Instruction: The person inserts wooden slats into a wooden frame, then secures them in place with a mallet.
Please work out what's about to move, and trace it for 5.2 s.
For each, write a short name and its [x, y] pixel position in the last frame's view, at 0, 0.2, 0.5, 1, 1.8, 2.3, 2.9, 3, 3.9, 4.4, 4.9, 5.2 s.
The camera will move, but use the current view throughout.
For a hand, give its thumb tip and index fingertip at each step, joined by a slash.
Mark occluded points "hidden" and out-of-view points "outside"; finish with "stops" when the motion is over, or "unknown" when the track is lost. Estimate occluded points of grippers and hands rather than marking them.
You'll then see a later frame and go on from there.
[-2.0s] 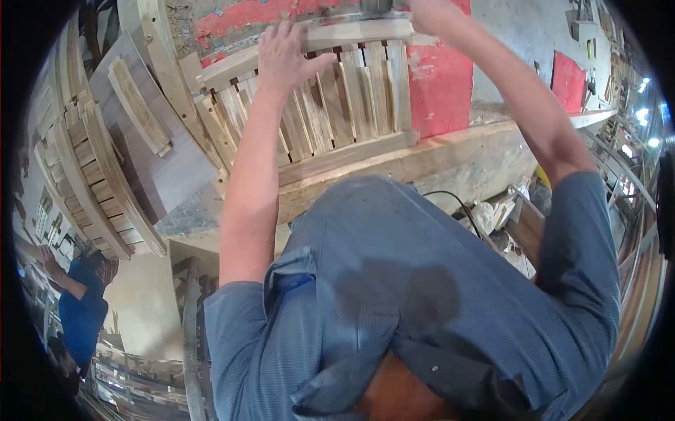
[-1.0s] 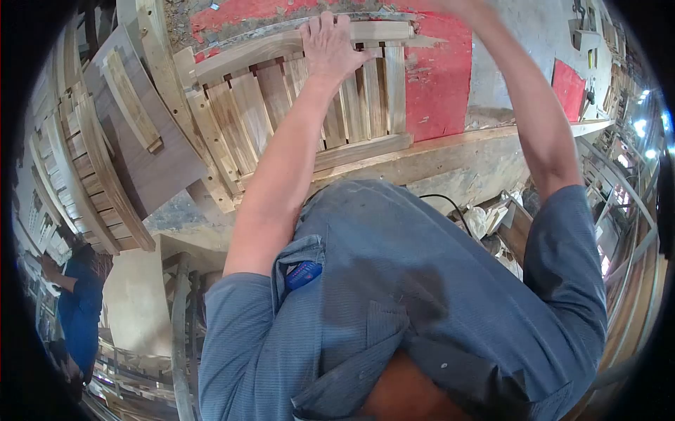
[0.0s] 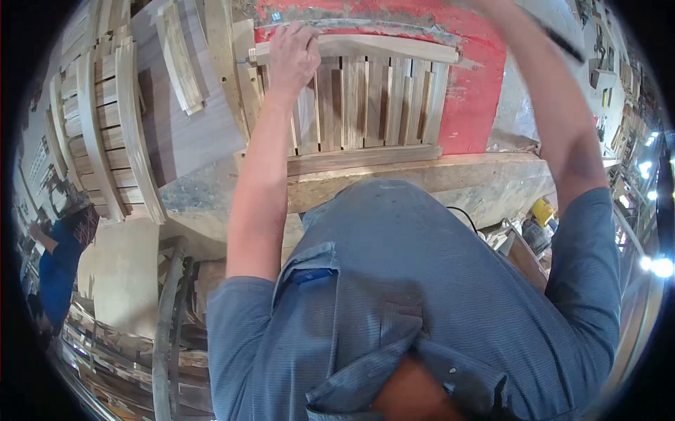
black rubber mallet: hidden [484, 35] [497, 55] [504, 125] stops
slatted wooden frame: [353, 102] [355, 102] [360, 102] [480, 235] [548, 6] [556, 11] stops
slatted wooden frame: hidden hidden hidden hidden hidden [103, 150] [113, 141] [111, 140] [290, 123] [364, 104] [359, 104] [357, 108]
curved wooden rail: hidden hidden hidden hidden hidden [86, 134] [97, 141] [95, 145] [300, 124] [389, 101] [432, 41] [464, 58]
bunch of thin wooden strips: [361, 103] [361, 103] [361, 103] [361, 103] [361, 103] [350, 99] [327, 102] [328, 101] [440, 79] [493, 68] [431, 40] [449, 36]

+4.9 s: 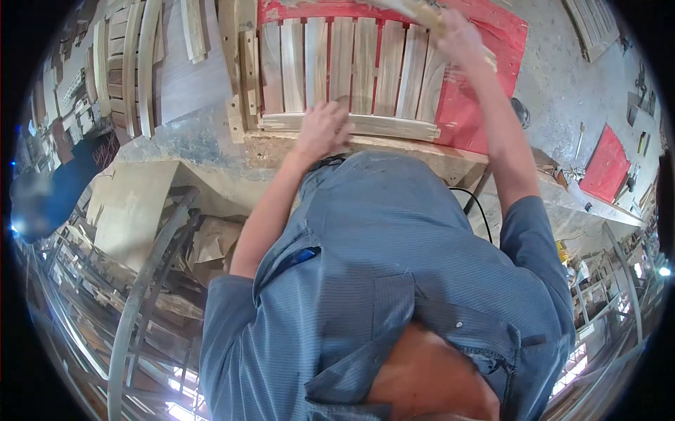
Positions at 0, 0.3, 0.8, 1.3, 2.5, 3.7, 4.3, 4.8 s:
curved wooden rail: [424, 15] [438, 21] stops
bunch of thin wooden strips: [432, 19] [436, 7] [311, 73] [321, 88] [316, 59] [371, 82] [356, 60] [363, 71]
left hand: [346, 120]/[339, 116] [351, 112]/[347, 100] [293, 88]/[296, 91] [282, 70]/[282, 69] [295, 21]/[294, 11] [354, 25]/[359, 21] [339, 30]/[344, 25] [337, 27]/[337, 18]
right hand: [429, 32]/[430, 17] [414, 19]/[425, 17] [286, 77]/[293, 73] [294, 64]/[299, 62] [305, 54]/[320, 55] [345, 73]/[353, 74] [352, 34]/[361, 28] [369, 29]/[382, 11]

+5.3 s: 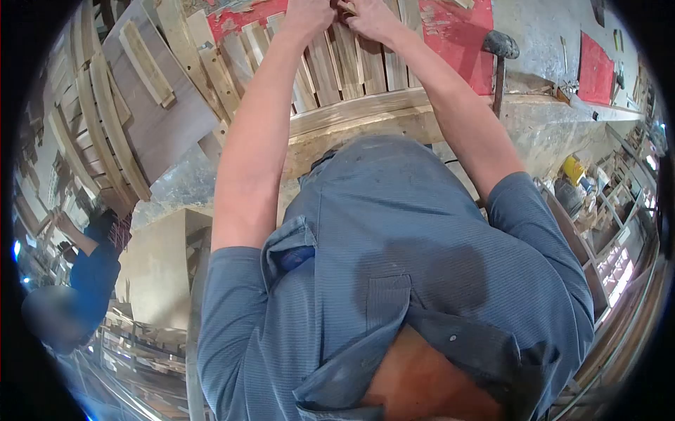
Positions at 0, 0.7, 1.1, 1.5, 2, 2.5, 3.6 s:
black rubber mallet: [500, 60] [500, 60] [500, 60] [500, 60] [502, 55] [498, 56] [498, 46]
bunch of thin wooden strips: [350, 42] [388, 53] [397, 55] [399, 39] [334, 58] stops
left hand: [327, 3]/outside [358, 4]/outside outside outside outside outside [327, 1]/outside
right hand: [352, 16]/outside [384, 23]/[390, 6] [405, 45]/[410, 41] [412, 42]/[413, 44] [501, 57]/[509, 55] [485, 67]/[509, 63] outside

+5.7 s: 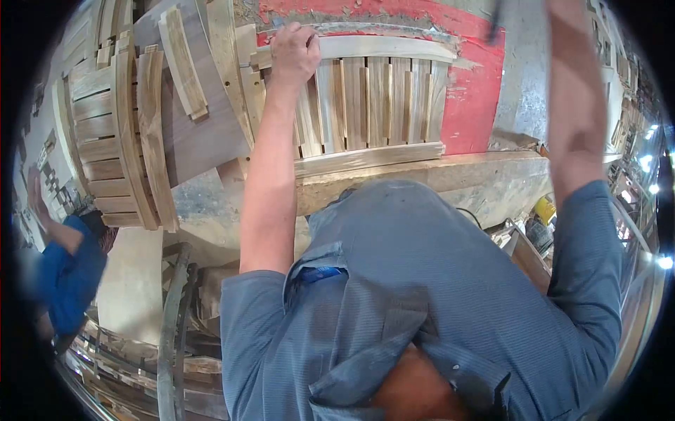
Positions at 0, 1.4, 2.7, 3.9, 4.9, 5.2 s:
black rubber mallet: [494, 23] [507, 126] stops
slatted wooden frame: [359, 103] [564, 44] [546, 35] stops
slatted wooden frame: [111, 147] [111, 147] [107, 154] [379, 110] [371, 112] [371, 112]
curved wooden rail: [356, 46] outside outside outside hidden hidden
curved wooden rail: [127, 137] [127, 137] [132, 130] [394, 141] [459, 39] [459, 39]
bunch of thin wooden strips: [364, 103] [364, 103] [355, 92] [505, 103] [382, 78] [343, 115]
left hand: [314, 41]/[314, 38] [541, 102]/[571, 56] [135, 217]/[139, 216] [316, 138]/[302, 134] [378, 100]/[379, 93] [343, 122]/[344, 121]
right hand: outside [569, 102]/[568, 96] [350, 119]/[365, 102] [499, 115]/[504, 107] [386, 83]/[382, 79] [345, 111]/[342, 103]

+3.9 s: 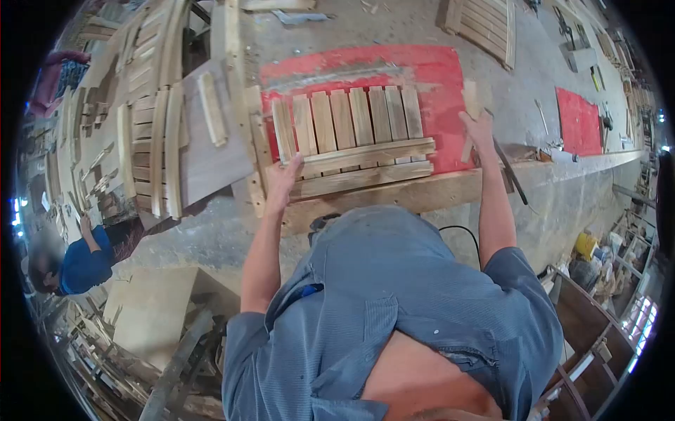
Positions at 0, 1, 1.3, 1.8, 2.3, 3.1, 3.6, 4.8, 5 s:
curved wooden rail: [361, 156] [380, 59] stops
bunch of thin wooden strips: [471, 111] [347, 109] [321, 144] [308, 121] [342, 106] [357, 107] [372, 102] [382, 123] [383, 116]
left hand: [296, 157]/[292, 160] [333, 120]/[339, 118] [312, 141]/[314, 141] [298, 131]/[295, 131] [309, 103]/[308, 96] [335, 98]/[335, 92] [338, 98]/[337, 94] [376, 90]/[376, 87] [376, 90]/[376, 87]
right hand: [456, 115]/[463, 109] [334, 105]/[338, 107] [313, 132]/[313, 130] [312, 131]/[315, 121] [335, 118]/[342, 119] [351, 110]/[361, 112] [367, 105]/[374, 107] [385, 122]/[388, 122] [384, 119]/[389, 119]

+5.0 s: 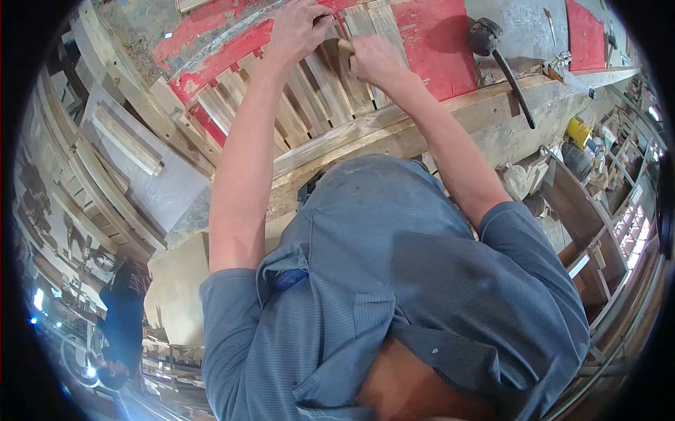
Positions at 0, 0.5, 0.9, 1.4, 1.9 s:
black rubber mallet: [494, 52] [494, 52] [494, 52] [494, 52] [482, 36]
curved wooden rail: [196, 3] [196, 3] outside [282, 11] [258, 34]
bunch of thin wooden strips: [348, 49] [370, 46] [306, 90] stops
left hand: [329, 18]/[329, 12] [348, 19]/[352, 7] outside [284, 13]/outside [287, 36]/[256, 26]
right hand: [352, 58]/[359, 54] [374, 26]/[375, 24] [379, 41]/[399, 42] [390, 47]/[403, 45] [481, 44]/[480, 39]

